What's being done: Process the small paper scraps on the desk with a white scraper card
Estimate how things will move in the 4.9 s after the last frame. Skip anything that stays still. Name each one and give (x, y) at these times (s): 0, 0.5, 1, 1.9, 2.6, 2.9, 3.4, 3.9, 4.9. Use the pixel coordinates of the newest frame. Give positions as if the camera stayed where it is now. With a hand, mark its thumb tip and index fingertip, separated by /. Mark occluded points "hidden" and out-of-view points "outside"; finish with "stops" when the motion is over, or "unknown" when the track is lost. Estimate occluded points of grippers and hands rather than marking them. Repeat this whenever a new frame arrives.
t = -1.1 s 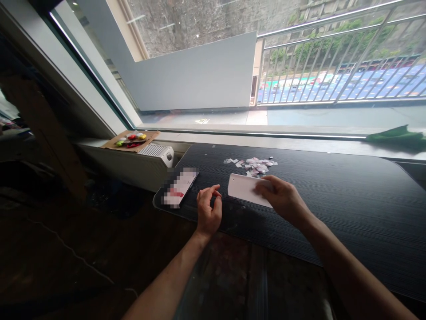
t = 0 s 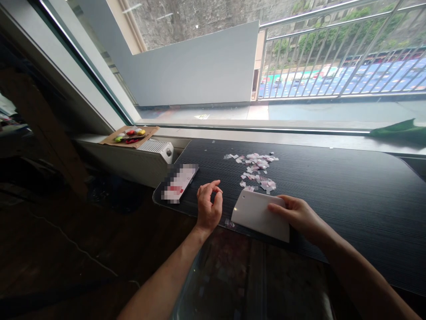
white scraper card: (261, 214) (268, 219) (261, 211) (258, 218) (296, 190) (298, 200) (296, 204) (331, 230) (313, 216)
small white paper scrap: hidden hidden hidden hidden hidden (265, 203) (266, 203) (282, 220) (276, 229)
left hand: (217, 192)/(222, 185) (217, 191)/(222, 185) (218, 191)/(222, 184) (217, 191)/(221, 184) (217, 193)/(221, 185) (218, 193)/(221, 186) (219, 193)/(221, 186) (219, 193)/(221, 186) (236, 205)/(240, 203)
right hand: (266, 206)/(266, 206) (273, 206)/(273, 209) (268, 200)/(267, 203) (262, 207)/(262, 209) (308, 193)/(305, 191) (310, 203)/(305, 202) (308, 204)/(304, 204) (347, 221)/(342, 223) (319, 207)/(318, 210)

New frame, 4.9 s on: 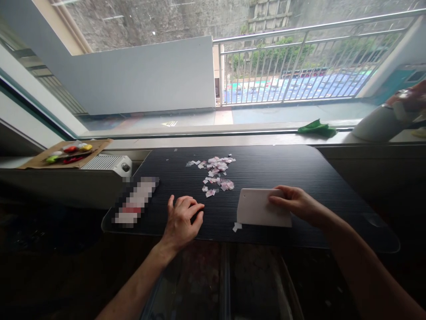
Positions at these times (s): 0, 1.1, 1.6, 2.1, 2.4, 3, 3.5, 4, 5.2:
white scraper card: (264, 207) (258, 198) (257, 200) (257, 199) (257, 199) (233, 193) (259, 203) (277, 196) (282, 225)
small white paper scrap: hidden hidden hidden hidden (215, 201) (215, 201) (234, 210) (247, 221) hidden
left hand: (200, 212)/(205, 208) (206, 211)/(211, 205) (207, 204)/(208, 203) (211, 200)/(218, 198) (206, 208)/(214, 205) (208, 212)/(215, 205) (208, 212)/(213, 202) (206, 210)/(210, 199) (205, 210)/(208, 197)
right hand: (266, 198)/(268, 200) (267, 192)/(266, 192) (266, 194)/(266, 194) (267, 194)/(265, 193) (266, 194)/(265, 193) (238, 191)/(237, 190) (263, 202)/(263, 201) (282, 190)/(282, 191) (282, 215)/(283, 217)

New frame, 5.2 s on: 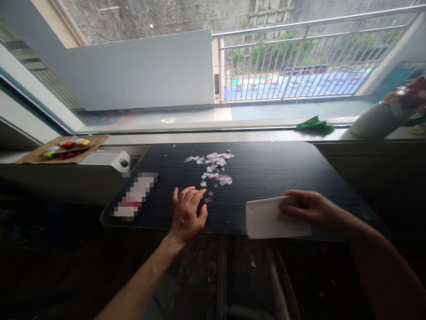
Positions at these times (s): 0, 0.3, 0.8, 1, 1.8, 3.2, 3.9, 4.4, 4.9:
white scraper card: (277, 218) (268, 205) (222, 189) (225, 191) (217, 200) (246, 204) (229, 205) (251, 198) (259, 200)
small white paper scrap: hidden hidden hidden hidden hidden (213, 227) (213, 227) (236, 222) (236, 222)
left hand: (202, 204)/(206, 192) (199, 201)/(203, 191) (186, 202)/(191, 197) (185, 202)/(190, 197) (178, 199)/(185, 192) stops
right hand: (277, 208)/(278, 210) (273, 197)/(273, 197) (227, 185)/(228, 186) (229, 184)/(229, 185) (220, 195)/(222, 198) (247, 194)/(249, 197) (232, 198)/(234, 199) (255, 191)/(256, 192) (261, 192)/(263, 194)

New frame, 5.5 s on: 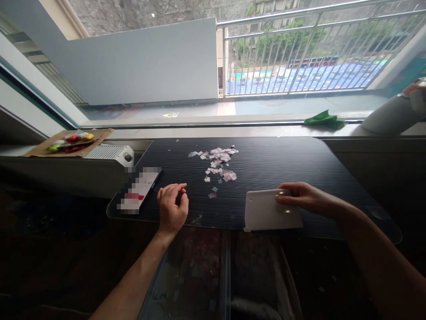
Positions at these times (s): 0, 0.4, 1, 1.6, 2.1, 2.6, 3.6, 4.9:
white scraper card: (273, 210) (272, 210) (240, 186) (236, 199) (229, 209) (230, 201) (268, 204) (277, 202)
left hand: (183, 193)/(187, 187) (184, 194)/(187, 187) (182, 194)/(186, 187) (182, 193)/(187, 186) (182, 192)/(187, 185) (183, 190)/(188, 185) (187, 191)/(193, 185) (195, 186)/(199, 181)
right hand: (275, 199)/(275, 203) (279, 201)/(277, 201) (248, 182)/(245, 182) (243, 190)/(240, 188) (234, 199)/(233, 198) (241, 194)/(240, 189) (274, 218)/(276, 210) (283, 217)/(284, 205)

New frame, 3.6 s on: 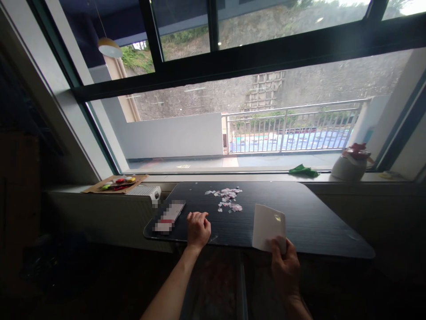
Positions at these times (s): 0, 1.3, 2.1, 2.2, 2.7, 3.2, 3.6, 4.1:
white scraper card: (269, 229) (275, 226) (261, 207) (254, 207) (256, 210) (256, 217) (254, 216) (252, 216)
left hand: (205, 219)/(210, 216) (211, 216)/(214, 212) (206, 214)/(209, 211) (208, 218)/(211, 215) (208, 218)/(212, 215) (209, 220)/(212, 217) (212, 223)/(216, 220) (216, 226)/(220, 222)
right hand: (274, 237)/(278, 237) (280, 235)/(283, 232) (266, 204)/(265, 200) (260, 203)/(258, 198) (264, 205)/(264, 199) (264, 211)/(265, 204) (262, 215)/(264, 201) (260, 214)/(260, 204)

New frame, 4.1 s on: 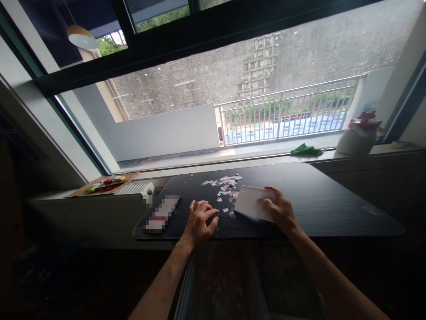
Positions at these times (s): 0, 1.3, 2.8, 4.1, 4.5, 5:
white scraper card: (255, 203) (247, 202) (287, 214) (242, 217) (245, 213) (245, 216)
left hand: (215, 218)/(219, 214) (211, 214)/(215, 211) (211, 215)/(215, 212) (208, 213)/(212, 211) stops
right hand: (264, 199)/(262, 189) (252, 202)/(251, 198) (289, 211)/(285, 202) (245, 214)/(244, 208) (249, 211)/(252, 204) (248, 214)/(249, 207)

